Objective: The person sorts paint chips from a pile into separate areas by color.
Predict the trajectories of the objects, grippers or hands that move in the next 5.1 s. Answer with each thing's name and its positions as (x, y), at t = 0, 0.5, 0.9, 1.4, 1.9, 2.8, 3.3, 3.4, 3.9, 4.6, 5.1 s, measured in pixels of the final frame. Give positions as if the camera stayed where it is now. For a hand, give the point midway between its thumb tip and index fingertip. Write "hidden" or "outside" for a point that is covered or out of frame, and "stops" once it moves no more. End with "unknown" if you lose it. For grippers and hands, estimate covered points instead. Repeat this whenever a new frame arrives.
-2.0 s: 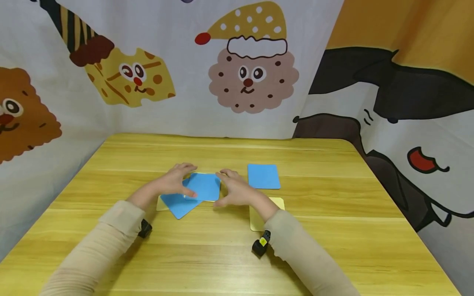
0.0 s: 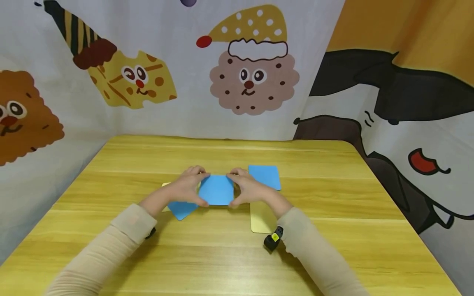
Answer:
blue square paint chip: (216, 190) (236, 187) (254, 183) (264, 178) stops
left hand: (211, 189) (231, 187) (248, 182) (259, 177) (260, 177) (255, 174) (246, 173) (243, 173) (227, 177) (208, 183) (201, 187)
right hand: (228, 189) (248, 186) (266, 183) (275, 179) (275, 179) (274, 177) (267, 176) (266, 177) (249, 180) (226, 189) (216, 191)

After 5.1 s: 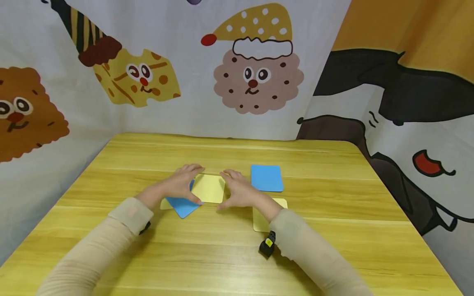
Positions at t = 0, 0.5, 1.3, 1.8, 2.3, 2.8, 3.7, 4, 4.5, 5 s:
yellow square paint chip: (208, 188) (208, 188) (208, 189) (212, 189) (225, 190) (239, 198) (270, 213) stops
left hand: (204, 186) (203, 187) (204, 188) (208, 189) (221, 190) (235, 199) (264, 214) (265, 215) (265, 214) (259, 207)
right hand: (218, 190) (217, 189) (217, 190) (221, 190) (235, 192) (250, 199) (279, 214) (282, 216) (281, 216) (278, 208)

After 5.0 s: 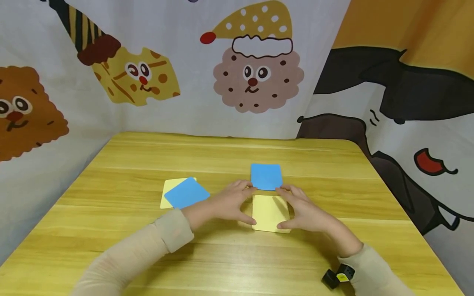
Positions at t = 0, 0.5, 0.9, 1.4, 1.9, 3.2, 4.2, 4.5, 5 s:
left hand: (258, 206) (233, 199) (209, 197) (188, 196) (181, 201) stops
right hand: (278, 207) (261, 203) (242, 203) (222, 200) (208, 195) (190, 192) stops

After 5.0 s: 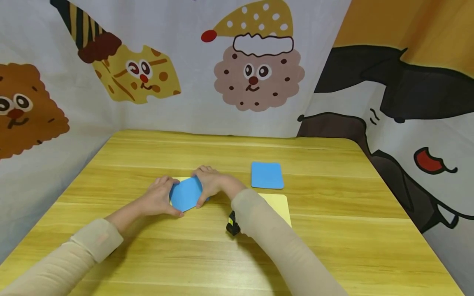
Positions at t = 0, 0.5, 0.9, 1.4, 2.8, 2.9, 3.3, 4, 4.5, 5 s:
blue square paint chip: (187, 194) (189, 194) (197, 194) (216, 190) (264, 172) (265, 172) (267, 174) stops
left hand: (182, 199) (184, 197) (192, 196) (211, 192) (258, 172) (260, 171) (262, 174) (261, 176) (256, 171) (244, 175)
right hand: (192, 191) (196, 191) (204, 191) (224, 188) (272, 173) (273, 173) (275, 174) (274, 176) (271, 173) (260, 172)

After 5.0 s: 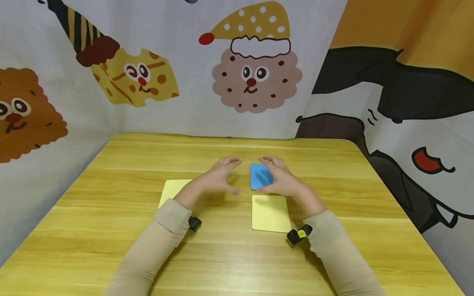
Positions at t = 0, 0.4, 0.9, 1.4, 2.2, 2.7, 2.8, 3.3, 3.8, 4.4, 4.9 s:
yellow square paint chip: (177, 193) (177, 193) (177, 193) (177, 193) (177, 193) (178, 194) (178, 194) (176, 195) (179, 198) (189, 195) (208, 192)
left hand: (243, 176) (226, 183) (199, 189) (183, 192) (171, 194) (172, 195) (172, 195) (173, 195) (177, 199) (186, 196) (205, 193)
right hand: (259, 174) (247, 179) (226, 187) (209, 192) (190, 195) (190, 194) (189, 195) (188, 195) (187, 195) (198, 192) (218, 190)

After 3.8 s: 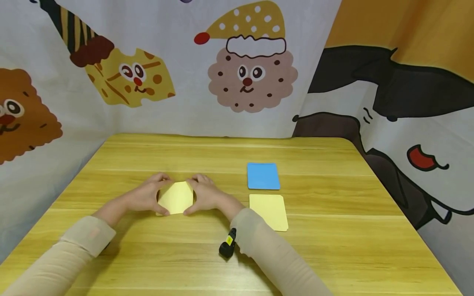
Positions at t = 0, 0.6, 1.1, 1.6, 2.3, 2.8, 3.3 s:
yellow square paint chip: (176, 198) (186, 195) (205, 192) (229, 194) (259, 206) (268, 211) (268, 212)
left hand: (174, 199) (183, 196) (202, 193) (226, 195) (255, 207) (264, 211) (264, 212)
right hand: (184, 196) (195, 192) (215, 190) (240, 193) (269, 206) (276, 210) (276, 212)

